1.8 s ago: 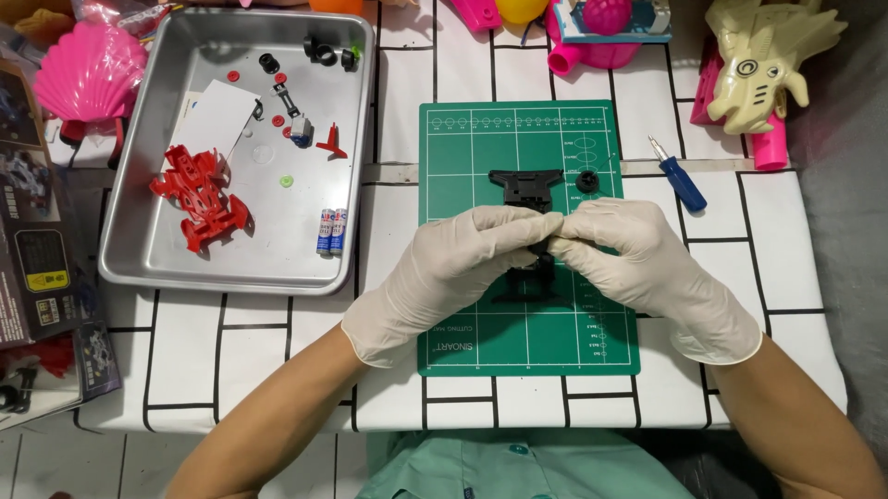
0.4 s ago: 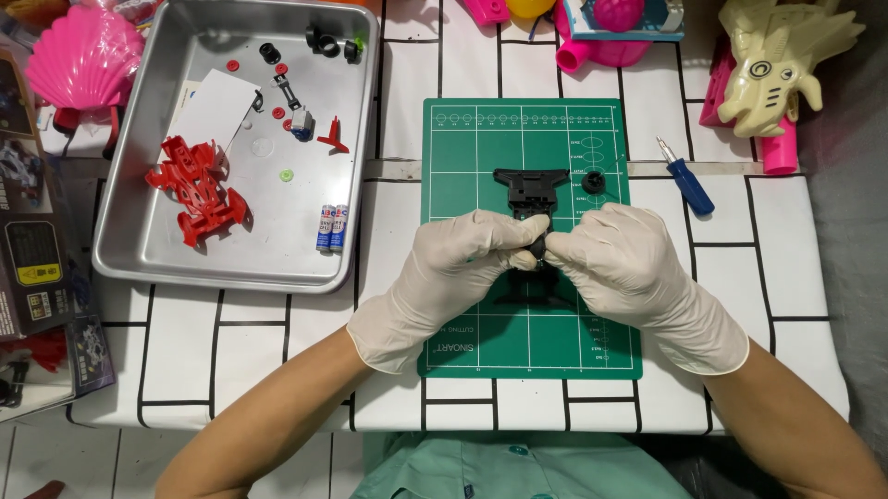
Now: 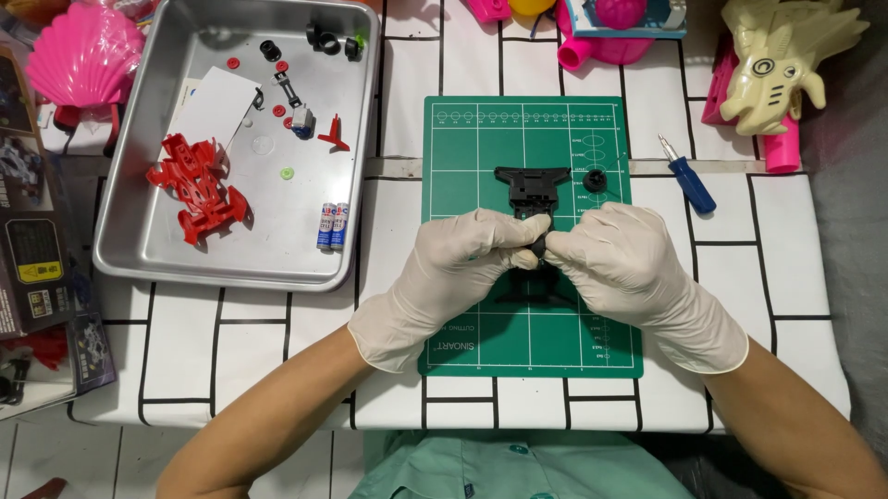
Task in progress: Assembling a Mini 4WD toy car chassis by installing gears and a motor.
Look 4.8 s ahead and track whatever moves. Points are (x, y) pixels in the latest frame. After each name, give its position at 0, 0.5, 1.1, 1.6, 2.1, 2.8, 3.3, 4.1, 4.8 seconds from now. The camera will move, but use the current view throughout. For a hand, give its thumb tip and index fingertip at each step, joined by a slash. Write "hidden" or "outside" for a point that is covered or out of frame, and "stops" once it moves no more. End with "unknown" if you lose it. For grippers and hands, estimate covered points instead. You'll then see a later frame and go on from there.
black wheel with metal axle: (537, 247) (536, 240) (532, 219) (534, 217) (533, 213) (597, 216) (622, 200) (614, 193) (615, 195)
left hand: (544, 257)/(535, 236) (544, 252)/(540, 226) (540, 235)/(541, 196) (539, 235)/(542, 197) (544, 229)/(545, 187) (524, 226)/(530, 193) (500, 200)/(508, 173) (496, 197)/(510, 177) (526, 331)/(545, 193)
right hand: (553, 238)/(533, 235) (548, 235)/(533, 237) (559, 218)/(552, 218) (561, 213)/(562, 222) (554, 218)/(560, 212) (610, 203)/(613, 201) (629, 189)/(631, 180) (628, 181)/(631, 171) (550, 287)/(549, 247)

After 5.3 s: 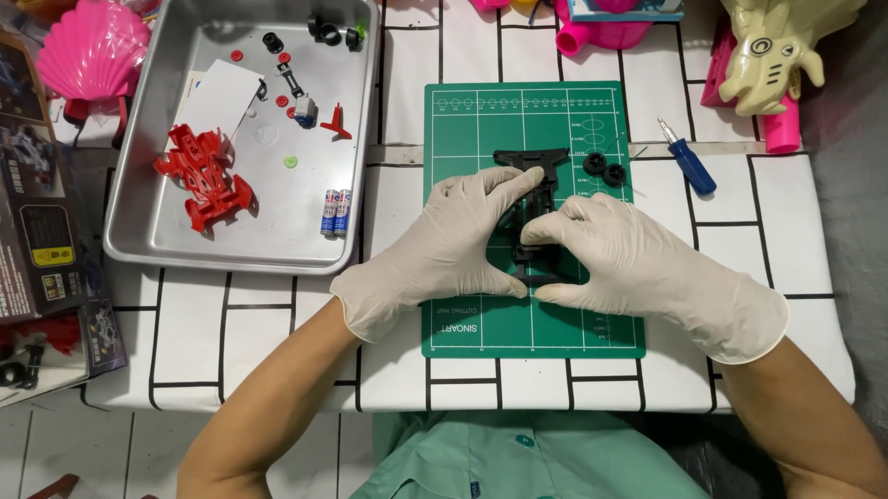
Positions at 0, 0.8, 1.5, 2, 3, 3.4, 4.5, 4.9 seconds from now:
small silver motor with blue end cap: (305, 111) (305, 111) (305, 111) (305, 111) (190, 105) (224, 109) (283, 102) (309, 98)
left hand: (526, 306)/(539, 173) (528, 306)/(538, 170) (520, 296)/(533, 160) (265, 106)/(284, 51) (179, 120)/(209, 81) (201, 115)/(239, 87) (269, 105)/(271, 94) (307, 94)/(311, 61)
right hand: (542, 297)/(533, 239) (552, 295)/(544, 244) (556, 260)/(552, 220) (574, 194)/(557, 187) (571, 192)/(551, 190) stops

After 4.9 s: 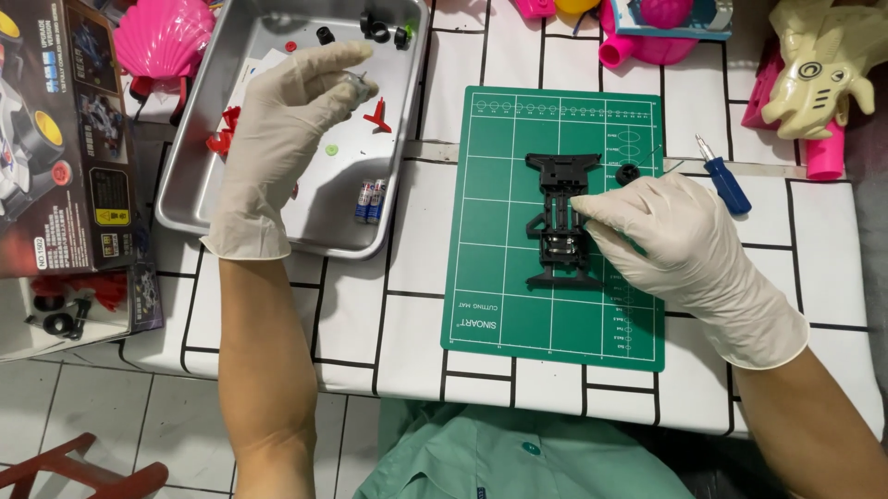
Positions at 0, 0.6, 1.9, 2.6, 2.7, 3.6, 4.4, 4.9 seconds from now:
small silver motor with blue end cap: (361, 87) (520, 167) (567, 216) (581, 204) (581, 204) (590, 205) (611, 190) (596, 206)
tiny white pinion gear: hidden hidden hidden hidden hidden hidden (581, 187) (571, 202)
left hand: (359, 84)/(365, 53) (523, 167)/(537, 152) (582, 243)/(574, 199) (283, 88)/(293, 54) (292, 98)/(306, 73) (297, 80)/(312, 57) (558, 206)/(567, 186) (561, 204)/(565, 184)
right hand: (596, 203)/(581, 199) (575, 221)/(588, 201) (570, 215)/(574, 203) (584, 201)/(592, 193) (584, 200)/(592, 192) (588, 203)/(597, 177) (608, 193)/(615, 167) (596, 202)/(597, 180)

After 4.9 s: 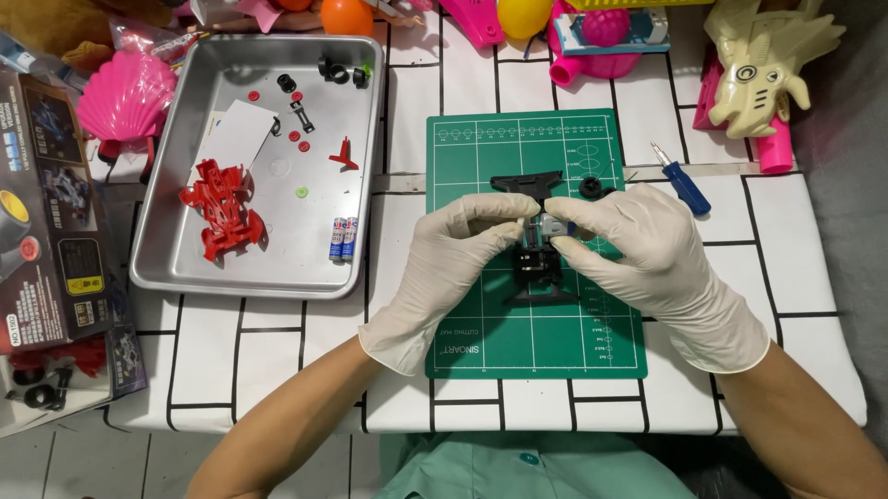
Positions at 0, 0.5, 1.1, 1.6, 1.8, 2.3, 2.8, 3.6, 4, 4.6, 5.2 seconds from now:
small silver motor with blue end cap: (555, 227) (550, 230) (555, 229) (551, 242) (550, 247) (546, 250) (544, 255) stops
tiny white pinion gear: (530, 226) (527, 227) (530, 230) (532, 246) (532, 252) (530, 255) (528, 259) (527, 259) hidden hidden (526, 261)
left hand: (521, 229)/(523, 210) (523, 233)/(525, 214) (525, 240)/(531, 217) (526, 247)/(529, 234) (529, 251)/(525, 240) (527, 255)/(518, 246) (526, 257)/(521, 247) (528, 258)/(519, 249) (527, 261)/(518, 256) (528, 266)/(518, 259) (533, 261)/(530, 245)
right hand: (555, 222)/(553, 203) (554, 223)/(552, 202) (549, 233)/(556, 203) (546, 247)/(547, 218) (545, 250)/(544, 222) (542, 251)/(544, 225) (542, 251)/(542, 230) (538, 254)/(540, 232) (540, 255)/(537, 244) (540, 256)/(535, 247) (542, 247)/(540, 232)

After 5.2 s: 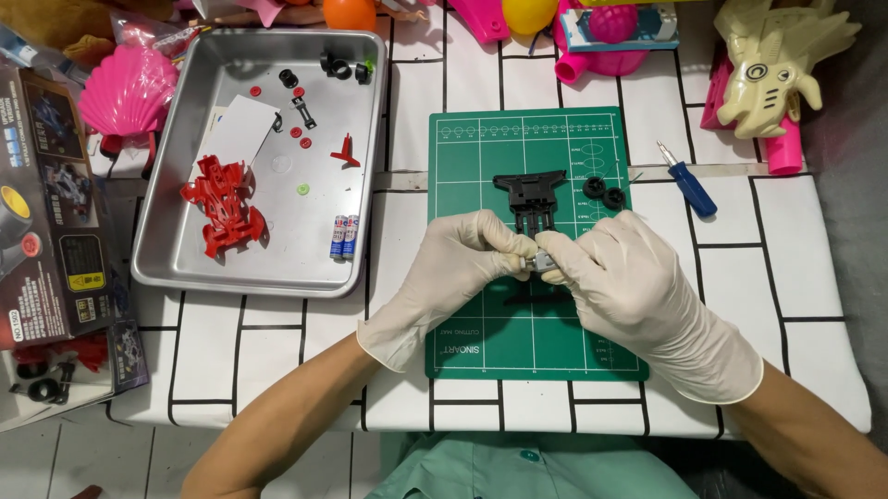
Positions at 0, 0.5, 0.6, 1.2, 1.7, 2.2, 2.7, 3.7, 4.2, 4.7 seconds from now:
small silver motor with blue end cap: (544, 261) (543, 263) (543, 263) (540, 267) (538, 267) (539, 266) (541, 248) (534, 259) (541, 250) (535, 242)
left hand: (535, 263)/(532, 247) (531, 265)/(528, 248) (530, 264)/(528, 247) (533, 267)/(532, 255) (532, 269)/(528, 265) (532, 269)/(528, 268) (538, 248)/(537, 199) (538, 260)/(561, 218) (535, 248)/(564, 198) (547, 247)/(550, 206)
right hand: (544, 250)/(542, 235) (557, 248)/(541, 236) (555, 247)/(542, 236) (540, 255)/(533, 239) (530, 268)/(533, 250) (528, 275)/(530, 256) (543, 257)/(536, 228) (532, 264)/(531, 236) (540, 256)/(534, 222) (537, 249)/(533, 212)

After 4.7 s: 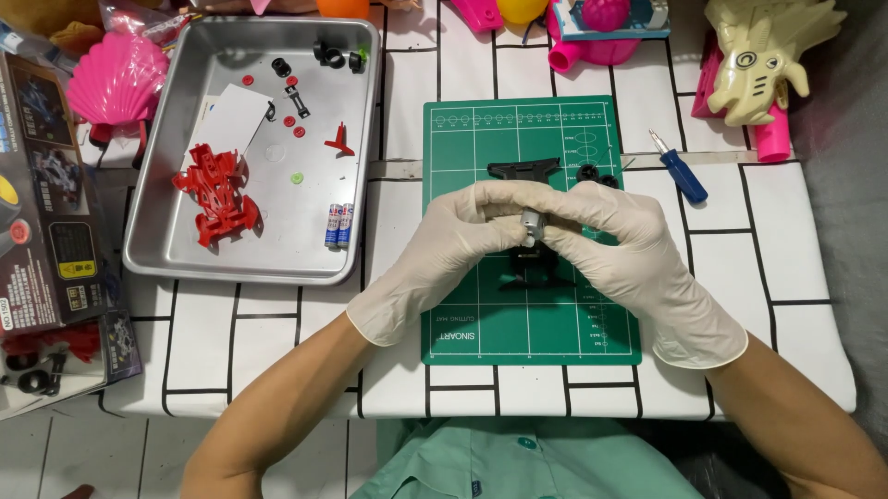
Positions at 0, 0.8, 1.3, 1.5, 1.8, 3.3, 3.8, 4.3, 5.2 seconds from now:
small silver motor with blue end cap: (531, 225) (526, 218) (540, 213) (536, 213) (533, 215) (533, 212) (543, 209) (536, 213) (532, 253)
left hand: (543, 229)/(546, 189) (538, 232)/(532, 189) (540, 218)/(528, 169) (544, 221)/(526, 173) (540, 220)/(525, 179) (536, 215)/(528, 178) (544, 218)/(526, 173) (512, 187)/(514, 160) (530, 247)/(538, 233)
right hand: (534, 233)/(530, 195) (531, 233)/(535, 206) (544, 225)/(544, 194) (539, 226)/(540, 197) (530, 233)/(535, 202) (535, 223)/(539, 195) (543, 217)/(546, 192) (547, 224)/(548, 198) (543, 256)/(532, 244)

